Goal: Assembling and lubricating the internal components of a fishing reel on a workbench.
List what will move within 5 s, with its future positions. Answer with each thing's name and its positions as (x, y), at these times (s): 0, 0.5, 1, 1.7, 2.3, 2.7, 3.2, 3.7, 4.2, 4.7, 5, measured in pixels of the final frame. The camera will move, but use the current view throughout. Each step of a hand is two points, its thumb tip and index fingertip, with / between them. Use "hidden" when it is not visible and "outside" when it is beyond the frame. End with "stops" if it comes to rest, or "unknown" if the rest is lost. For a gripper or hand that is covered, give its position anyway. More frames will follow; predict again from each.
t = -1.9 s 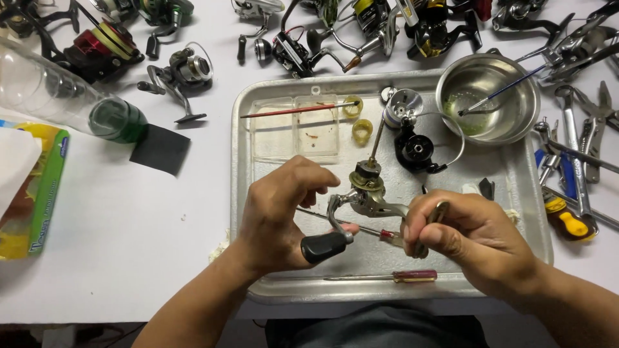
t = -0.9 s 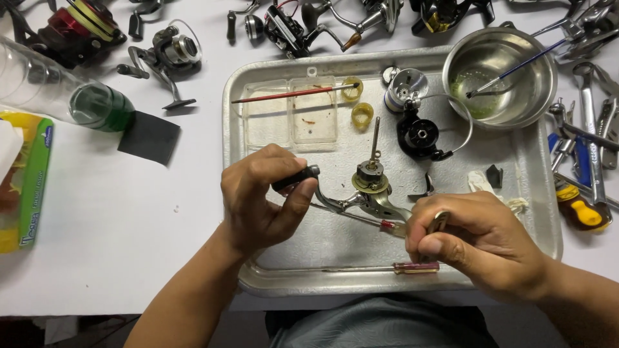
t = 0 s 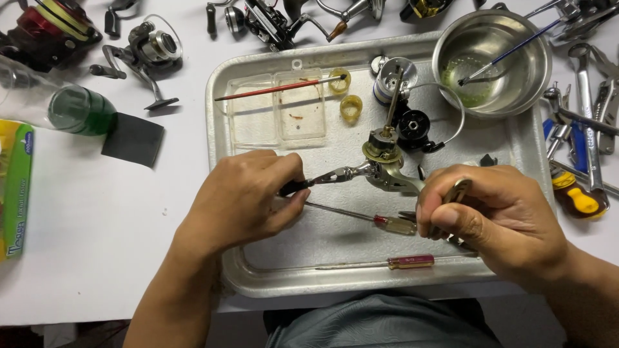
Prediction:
partly disassembled silver fishing reel with crank handle: (382, 173) (379, 172) (376, 181) (317, 212) (323, 221) (330, 227) (342, 236) stops
thin red paintbrush: (280, 88) (280, 88) (280, 88) (280, 88) (275, 95) (334, 118) (457, 165) (446, 168) (444, 171) (449, 174) (444, 176)
left hand: (302, 192)/(288, 185) (322, 230)/(304, 217) (330, 234)/(313, 202) (310, 214)/(319, 200) (318, 226)/(324, 206) (324, 231)/(328, 216) (338, 238)/(326, 226) stops
right hand: (439, 208)/(430, 222) (426, 206)/(421, 222) (433, 214)/(428, 231) (378, 106)/(359, 112) (302, 76)/(305, 88) (361, 55)/(370, 46) (454, 167)/(480, 156) (420, 172)/(447, 165) (428, 173)/(450, 167) (433, 180)/(457, 167) (429, 183)/(451, 173)

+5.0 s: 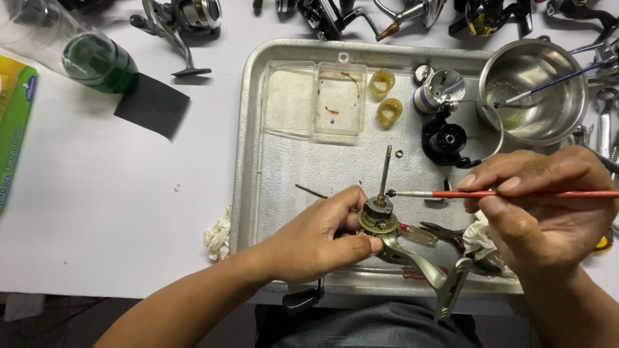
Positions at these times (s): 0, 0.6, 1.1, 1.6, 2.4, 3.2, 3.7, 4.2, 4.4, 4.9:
partly disassembled silver fishing reel with crank handle: (380, 245) (382, 246) (382, 247) (382, 248) (380, 247) (379, 244) (376, 237) (363, 226) stops
thin red paintbrush: (511, 194) (511, 196) (514, 188) (507, 164) (498, 169) (506, 169) (533, 168) (587, 176) (541, 190) (505, 196)
left hand: (378, 243)/(364, 230) (379, 245)/(363, 231) (379, 247)/(363, 231) (380, 246)/(359, 230) (380, 246)/(359, 229) (377, 241)/(364, 226) (370, 215)/(398, 214) (375, 225)/(356, 206) (378, 225)/(347, 207) (382, 235)/(347, 212)
right hand: (492, 199)/(510, 192) (485, 202)/(503, 190) (487, 186)/(510, 181) (481, 168)/(496, 163) (480, 181)/(500, 163) (490, 177)/(506, 163) (527, 163)/(539, 159) (608, 171)/(615, 168) (535, 192)/(558, 183) (473, 198)/(501, 190)

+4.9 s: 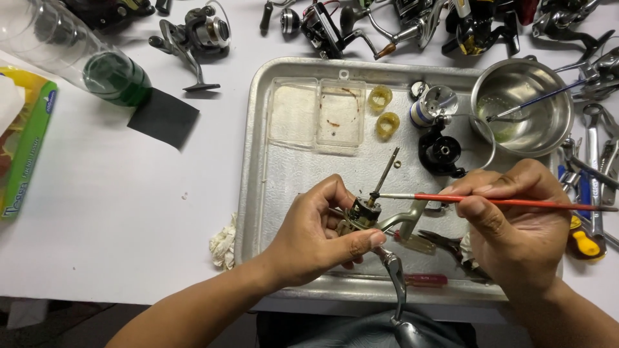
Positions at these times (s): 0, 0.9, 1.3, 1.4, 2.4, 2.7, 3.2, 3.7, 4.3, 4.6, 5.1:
partly disassembled silver fishing reel with crank handle: (362, 234) (360, 233) (360, 234) (360, 235) (363, 236) (363, 236) (364, 237) (363, 235) (348, 234) (350, 246) (349, 247)
thin red paintbrush: (494, 202) (498, 212) (502, 217) (502, 217) (499, 222) (499, 231) (499, 257) (499, 259) (557, 84) (357, 65) (310, 93)
left hand: (380, 240)/(348, 218) (380, 239)/(345, 216) (380, 239)/(345, 216) (382, 242)/(345, 218) (383, 242)/(345, 218) (382, 243)/(344, 218) (385, 245)/(346, 219) (383, 242)/(344, 217) (356, 232)/(335, 210) (355, 244)/(335, 221) (357, 249)/(333, 219)
right hand: (465, 205)/(492, 197) (468, 212)/(501, 207) (471, 215)/(503, 216) (473, 216)/(504, 213) (467, 214)/(496, 217) (462, 220)/(479, 224) (465, 241)/(499, 254) (466, 242)/(479, 263) (617, 85)/(548, 70) (370, 97)/(358, 58) (327, 72)/(338, 86)

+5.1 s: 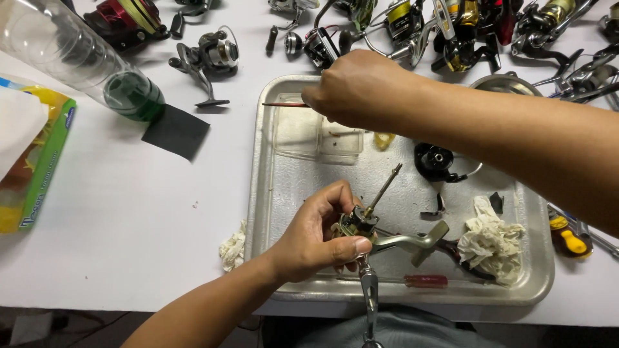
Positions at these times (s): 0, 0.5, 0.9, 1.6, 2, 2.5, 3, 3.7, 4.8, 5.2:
partly disassembled silver fishing reel with crank handle: (359, 243) (359, 243) (357, 241) (356, 242) (354, 235) (352, 209) (385, 207) (427, 196) (419, 210) (419, 214)
thin red paintbrush: (316, 105) (319, 110) (322, 114) stops
left hand: (367, 243)/(343, 218) (369, 245)/(345, 218) (368, 241)/(345, 218) (367, 243)/(349, 221) (364, 234)/(350, 219) (344, 188)/(359, 184) (368, 192)/(380, 187) (410, 264)/(402, 263) (399, 264)/(416, 268) (367, 202)/(363, 195)
right hand: (332, 87)/(341, 99) (330, 95)/(338, 99) (341, 104)/(340, 105) (343, 120)/(344, 110) (351, 115)/(354, 100) (479, 193)/(418, 174) (478, 221)/(452, 237) (495, 211)/(472, 228) (467, 231)/(454, 253) (470, 235)/(459, 259)

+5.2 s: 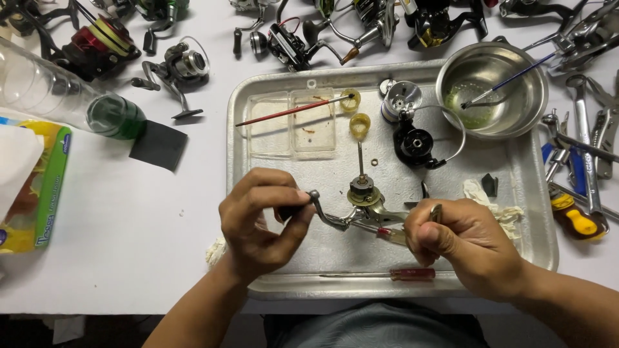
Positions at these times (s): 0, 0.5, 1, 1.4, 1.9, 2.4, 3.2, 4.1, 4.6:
partly disassembled silver fishing reel with crank handle: (368, 212) (378, 196) (378, 195) (372, 200) (368, 204) (374, 203) (369, 207) (374, 203) (369, 210)
left hand: (311, 204)/(301, 199) (310, 222)/(298, 216) (343, 284)/(312, 264) (347, 300)/(303, 279) (320, 255)/(270, 252) (300, 217)/(271, 226) (343, 256)/(300, 275) (351, 285)/(321, 289) (328, 239)/(296, 261)
right hand: (423, 229)/(421, 253) (441, 211)/(430, 231) (430, 226)/(425, 244) (419, 231)/(420, 254) (411, 239)/(417, 261) (436, 226)/(427, 246) (418, 229)/(422, 254) (426, 216)/(426, 242) (417, 230)/(421, 254)

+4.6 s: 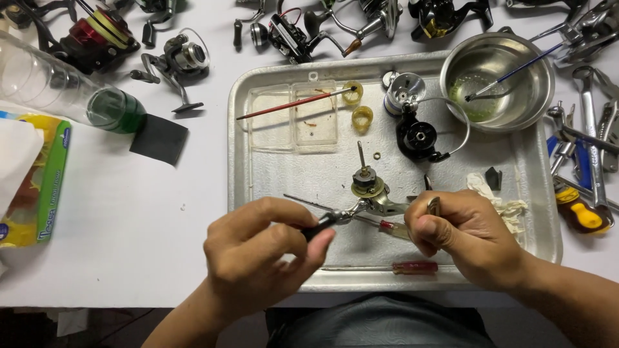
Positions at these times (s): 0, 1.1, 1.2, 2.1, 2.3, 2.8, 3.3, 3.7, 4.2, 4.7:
partly disassembled silver fishing reel with crank handle: (372, 202) (374, 200) (373, 200) (379, 191) (376, 194) (381, 189) (384, 188) (384, 187) (383, 188) (378, 195)
left hand: (331, 230)/(298, 252) (366, 277)/(329, 289) (362, 271)/(328, 281) (357, 276)/(332, 282) (361, 274)/(329, 286) (304, 201)/(297, 206) (350, 248)/(325, 262) (306, 207)/(306, 214) (361, 283)/(342, 285) (321, 238)/(301, 254)
right hand: (421, 222)/(424, 246) (425, 216)/(426, 239) (423, 218)/(426, 243) (436, 213)/(430, 233) (424, 225)/(426, 248) (437, 224)/(429, 243) (421, 223)/(424, 246) (443, 222)/(435, 241) (431, 229)/(429, 247) (420, 241)/(420, 254)

